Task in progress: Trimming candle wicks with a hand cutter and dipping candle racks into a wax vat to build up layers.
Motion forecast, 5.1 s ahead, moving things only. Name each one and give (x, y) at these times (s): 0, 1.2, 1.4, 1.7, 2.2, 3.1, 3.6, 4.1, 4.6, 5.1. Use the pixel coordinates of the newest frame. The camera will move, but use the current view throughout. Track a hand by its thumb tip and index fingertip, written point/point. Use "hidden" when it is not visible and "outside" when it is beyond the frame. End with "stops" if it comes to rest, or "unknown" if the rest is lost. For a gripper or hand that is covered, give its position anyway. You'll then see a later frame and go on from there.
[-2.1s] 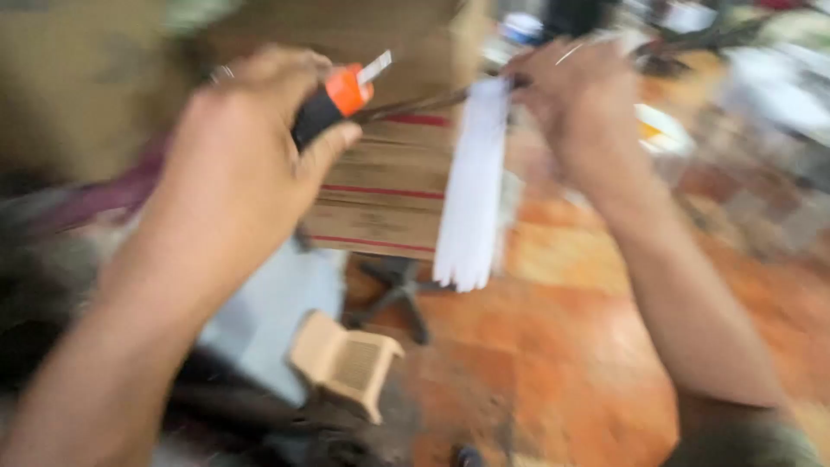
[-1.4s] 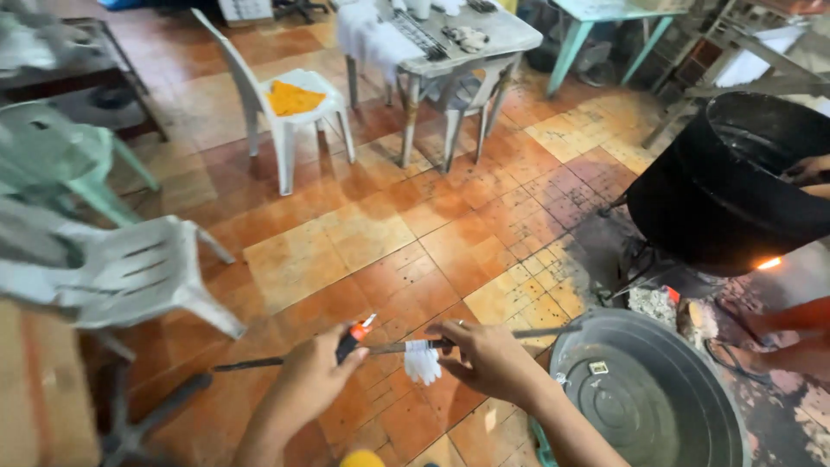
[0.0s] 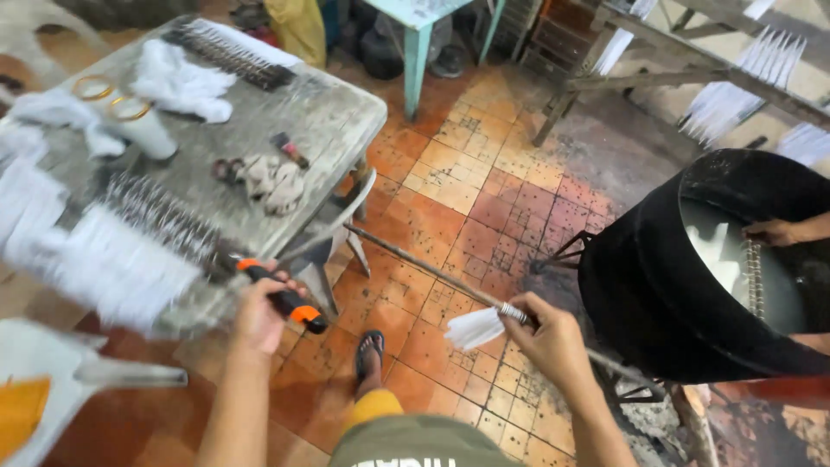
long rod with hanging white candles: (495, 306) outside outside outside outside outside outside outside (758, 1) outside
left hand: (283, 286)/(273, 266) outside outside outside outside outside outside outside outside outside
right hand: (502, 321)/(503, 316) outside outside outside outside outside outside outside (728, 15)/(737, 18) (789, 13)/(793, 12)

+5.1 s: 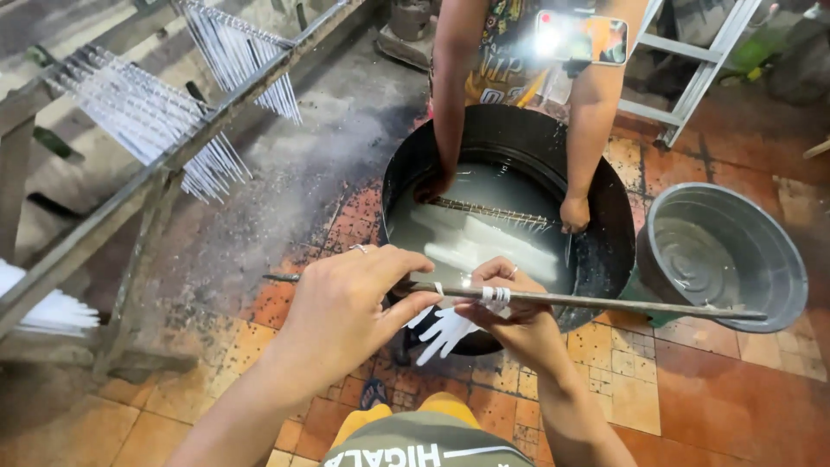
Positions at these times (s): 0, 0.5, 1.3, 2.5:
long rod with hanging white candles: (506, 296) (501, 239) (448, 197) outside
left hand: (437, 299)/(423, 271) (434, 242)/(423, 220) (369, 247)/(364, 227) outside
right hand: (460, 309)/(459, 303) (455, 264)/(454, 256) (453, 220)/(505, 218) (127, 332)/(107, 320)

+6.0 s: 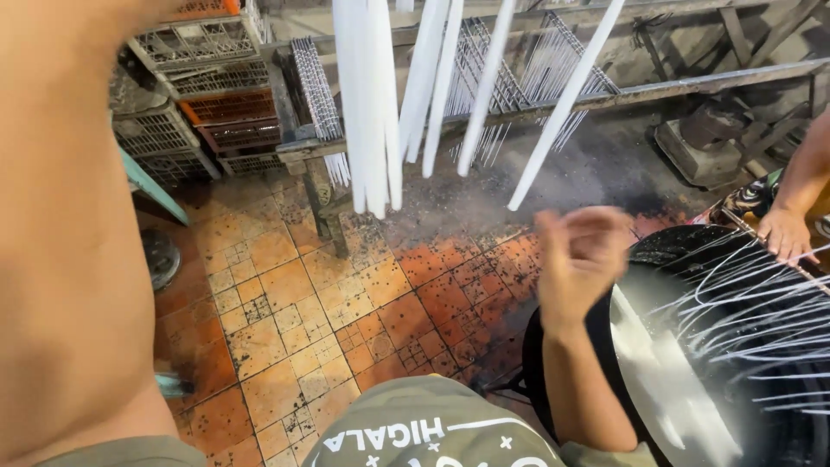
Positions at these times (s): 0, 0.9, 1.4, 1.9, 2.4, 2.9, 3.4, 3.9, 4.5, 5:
long rod with hanging white candles: (415, 91) (471, 206) (439, 206) (399, 228) (393, 226) (383, 214) (366, 208) (349, 200) (351, 201) (342, 212)
left hand: (366, 26)/(325, 17) (401, 214)/(393, 202) (373, 208)/(366, 214) (417, 251)/(418, 250) (444, 267)/(437, 266) (397, 232)/(404, 228) (466, 290)/(467, 290) (448, 284)/(438, 277) (391, 252)/(390, 248) (375, 247)/(372, 251)
right hand: (539, 208)/(574, 212) (503, 234)/(498, 192) (532, 257)/(534, 232) (478, 280)/(490, 261) (476, 279)/(486, 263) (488, 287)/(489, 273) (468, 283)/(480, 265) (459, 280)/(467, 262) stops

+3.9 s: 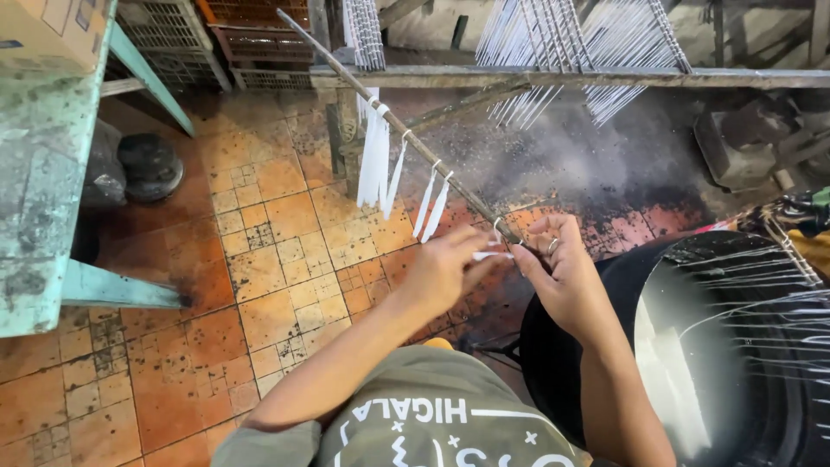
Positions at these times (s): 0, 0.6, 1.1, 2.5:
long rod with hanging white candles: (415, 143) (417, 145) (406, 156) (458, 214)
left hand: (511, 255)/(502, 246) (452, 210)/(451, 204) (439, 202)/(437, 206) (398, 204)/(397, 198)
right hand: (521, 252)/(533, 234) (515, 250)/(527, 234) (516, 252)/(527, 235) (580, 280)/(592, 270)

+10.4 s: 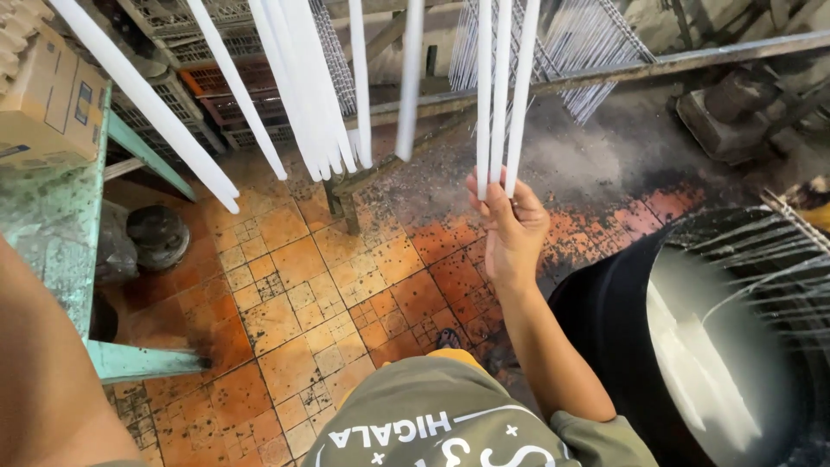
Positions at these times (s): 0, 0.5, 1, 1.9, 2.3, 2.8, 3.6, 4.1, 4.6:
long rod with hanging white candles: (363, 78) (408, 38) (477, 13) (408, 85) (373, 113) (337, 113) (337, 122) (344, 130) (347, 136)
right hand: (493, 184)/(496, 169) (542, 138)/(548, 125) (651, 48)/(713, 15) (552, 158)/(565, 177) (501, 177)/(502, 215) (462, 165)/(463, 203) (464, 169)/(464, 208) (484, 185)/(485, 217) (489, 192)/(486, 222)

